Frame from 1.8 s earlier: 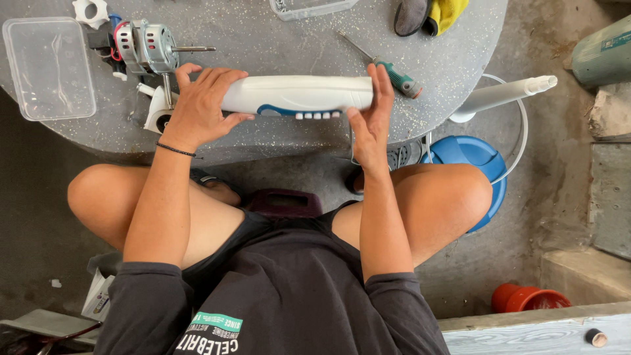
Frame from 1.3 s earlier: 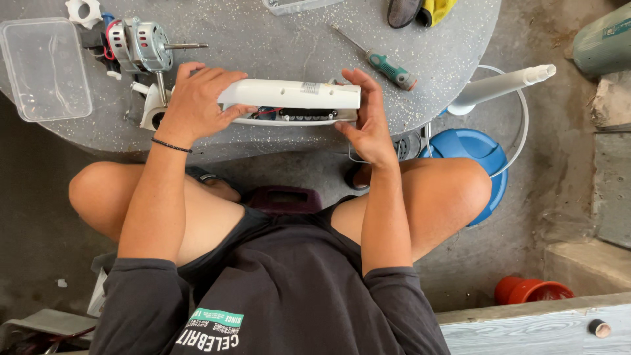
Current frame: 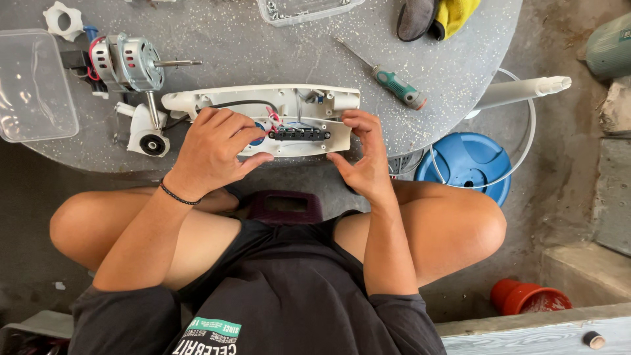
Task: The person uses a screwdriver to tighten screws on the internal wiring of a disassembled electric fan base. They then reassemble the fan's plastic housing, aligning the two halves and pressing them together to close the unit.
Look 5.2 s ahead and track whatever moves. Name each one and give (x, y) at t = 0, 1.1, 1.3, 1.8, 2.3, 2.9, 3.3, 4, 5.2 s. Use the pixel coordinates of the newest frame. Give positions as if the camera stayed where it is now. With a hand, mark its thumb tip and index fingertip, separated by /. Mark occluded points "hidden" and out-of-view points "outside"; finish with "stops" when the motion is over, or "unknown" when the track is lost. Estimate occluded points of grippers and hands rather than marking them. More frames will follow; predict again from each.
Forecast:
green and gray screwdriver: (387, 80) (403, 151) (340, 189) (319, 185) (291, 176) (276, 158) (279, 151) (282, 151) (265, 138)
left hand: (268, 159)/(261, 137) (273, 165)/(258, 117) (272, 164)/(259, 119) (274, 164)/(259, 121) (276, 165)/(262, 121) stops
right hand: (329, 154)/(348, 124) (426, 163)/(443, 153) (351, 193)/(378, 178) (326, 180)/(353, 173) (289, 169)/(315, 162) (256, 149)/(286, 142) (255, 142)/(290, 140) (259, 139)/(293, 140) (244, 138)/(279, 128)

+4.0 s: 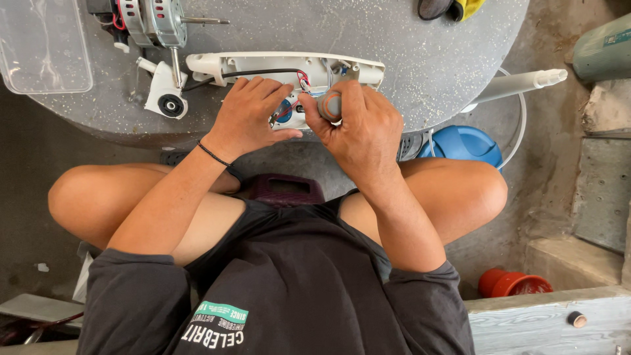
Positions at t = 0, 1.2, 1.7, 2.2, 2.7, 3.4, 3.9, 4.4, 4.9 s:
white front housing half with blue button panel: (297, 109) (296, 110) (292, 113) (292, 109) (281, 115) (286, 109) (281, 106) (284, 109) (288, 109)
green and gray screwdriver: (329, 106) (312, 93) hidden hidden hidden hidden hidden hidden hidden
left hand: (299, 136)/(290, 88) (298, 134)/(292, 89) (294, 129)/(292, 90) (294, 124)/(292, 83) (294, 126)/(290, 96) (292, 125)/(292, 90) (293, 124)/(286, 105) (293, 129)/(291, 89) (294, 127)/(291, 83)
right hand: (302, 96)/(336, 98) (286, 95)/(323, 86) (279, 104)/(309, 77) (287, 119)/(305, 67) (306, 124)/(287, 93) (287, 122)/(301, 78) (292, 109)/(297, 74) (295, 98)/(296, 71) (300, 109)/(306, 78)

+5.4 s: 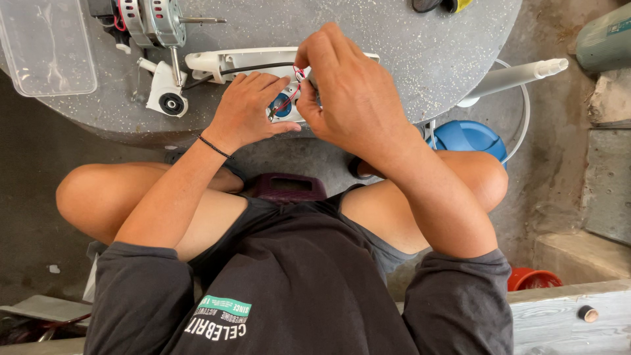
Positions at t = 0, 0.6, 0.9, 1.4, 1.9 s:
white front housing half with blue button panel: (293, 106) (305, 98) (299, 96) stops
green and gray screwdriver: hidden (427, 89) (439, 93) (478, 73) (446, 81)
left hand: (297, 130)/(288, 80) (303, 116)/(295, 77) (337, 111)/(340, 85) (308, 26)/(306, 16) (301, 25)/(300, 20)
right hand: (307, 81)/(307, 59) (462, 80)/(484, 78) (473, 87)/(496, 86) (508, 75)/(529, 78) (470, 80)/(494, 71)

